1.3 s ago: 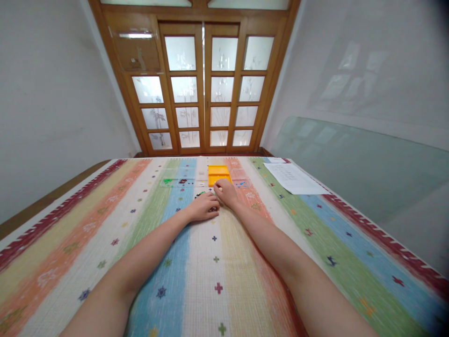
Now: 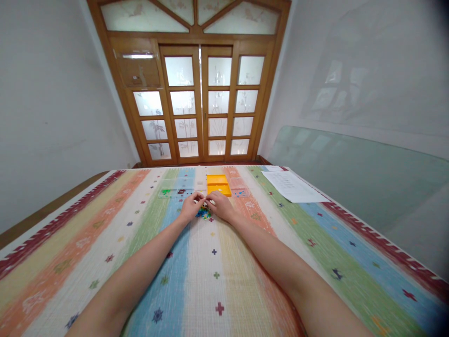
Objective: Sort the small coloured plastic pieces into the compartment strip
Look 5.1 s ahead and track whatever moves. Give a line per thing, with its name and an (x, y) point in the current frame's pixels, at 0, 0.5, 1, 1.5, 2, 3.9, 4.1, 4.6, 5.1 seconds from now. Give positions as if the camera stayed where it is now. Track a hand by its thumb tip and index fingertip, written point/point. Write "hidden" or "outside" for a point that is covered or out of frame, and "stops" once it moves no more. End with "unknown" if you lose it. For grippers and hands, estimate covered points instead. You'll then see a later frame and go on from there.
left hand: (204, 200)/(204, 200) (211, 216)/(211, 201) (208, 212)/(213, 205) (203, 210)/(207, 203) (205, 210)/(210, 208) (160, 193)/(161, 189) (160, 192)/(162, 189) (166, 193)/(169, 192) (168, 194)/(171, 194)
right hand: (206, 202)/(206, 203) (223, 188)/(223, 190) (221, 191)/(219, 193) (218, 203)/(216, 203) (215, 202)/(212, 202) (216, 197)/(214, 198) (216, 199)/(214, 201) (218, 206)/(216, 208) (217, 208)/(214, 208)

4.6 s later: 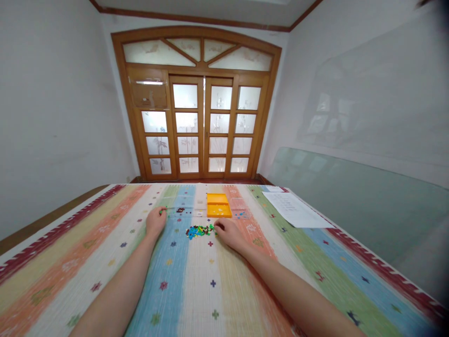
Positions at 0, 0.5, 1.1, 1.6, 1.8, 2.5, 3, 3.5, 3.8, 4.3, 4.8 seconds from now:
pile of small coloured plastic pieces: (199, 230) (199, 230) (199, 230) (199, 230) (199, 230) (211, 232) (209, 230) (209, 231) (209, 231) (209, 233) (206, 233)
left hand: (164, 211)/(167, 210) (166, 212)/(169, 212) (172, 214)/(174, 214) (179, 214)/(183, 211) (194, 220)/(199, 217) (211, 239)/(215, 230) (207, 233)/(211, 230) (207, 235)/(211, 229) (207, 234)/(211, 230) (205, 230)/(208, 230) (198, 229)/(204, 229)

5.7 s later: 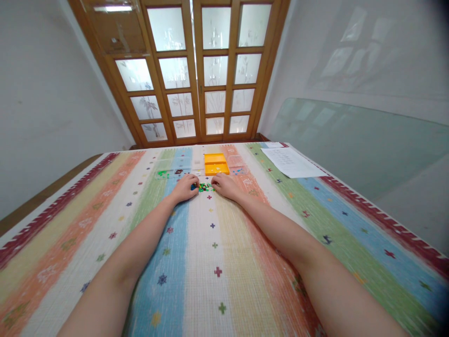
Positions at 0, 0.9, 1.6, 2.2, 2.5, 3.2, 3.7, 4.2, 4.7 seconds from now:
left hand: (197, 189)/(199, 189) (198, 184)/(199, 184) (161, 170)/(162, 168) (166, 175)/(168, 174) (173, 179)/(173, 179) (176, 179)/(174, 180) (168, 173)/(168, 171) unknown

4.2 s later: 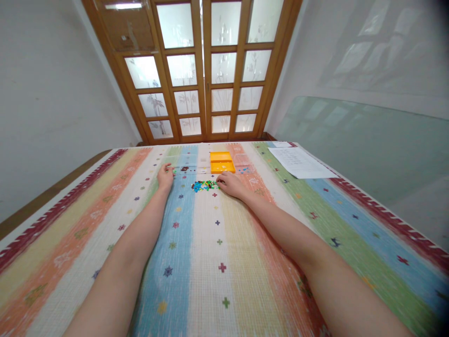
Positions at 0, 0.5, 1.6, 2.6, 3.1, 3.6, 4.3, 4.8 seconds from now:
right hand: (219, 183)/(217, 184) (219, 183)/(217, 184) (219, 183)/(217, 184) (214, 183)/(214, 181) (230, 170)/(228, 170) (240, 167)/(239, 166) (236, 171)/(233, 170) (235, 171)/(232, 171)

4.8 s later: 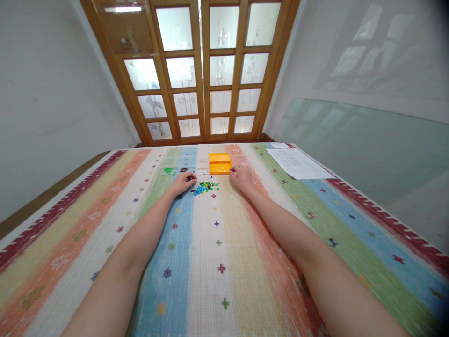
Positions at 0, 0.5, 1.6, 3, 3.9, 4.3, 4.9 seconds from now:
left hand: (196, 181)/(196, 181) (182, 168)/(182, 169) (193, 186)/(196, 186) (200, 182)/(202, 182) (207, 185)/(209, 187) (199, 180)/(201, 181) (198, 182)/(201, 182)
right hand: (233, 172)/(231, 172) (232, 173)/(230, 173) (231, 173)/(230, 174) (230, 174)/(229, 175) (221, 189)/(219, 190) (221, 186)/(219, 187) (209, 165)/(206, 165)

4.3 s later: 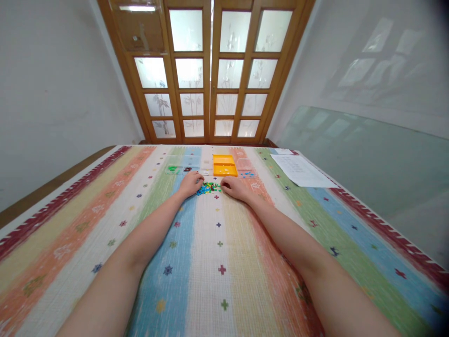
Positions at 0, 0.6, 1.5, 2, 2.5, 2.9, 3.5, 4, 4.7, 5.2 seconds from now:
left hand: (202, 181)/(204, 182) (202, 182)/(204, 182) (199, 182)/(202, 184) (197, 189)/(201, 190) (199, 192)/(202, 193) (195, 188)/(199, 188) (196, 186)/(197, 187) (184, 174)/(186, 174) (188, 175)/(192, 171) (201, 189)/(203, 190)
right hand: (224, 187)/(222, 189) (214, 166)/(211, 166) (222, 185)/(219, 186) (222, 187)/(219, 189) stops

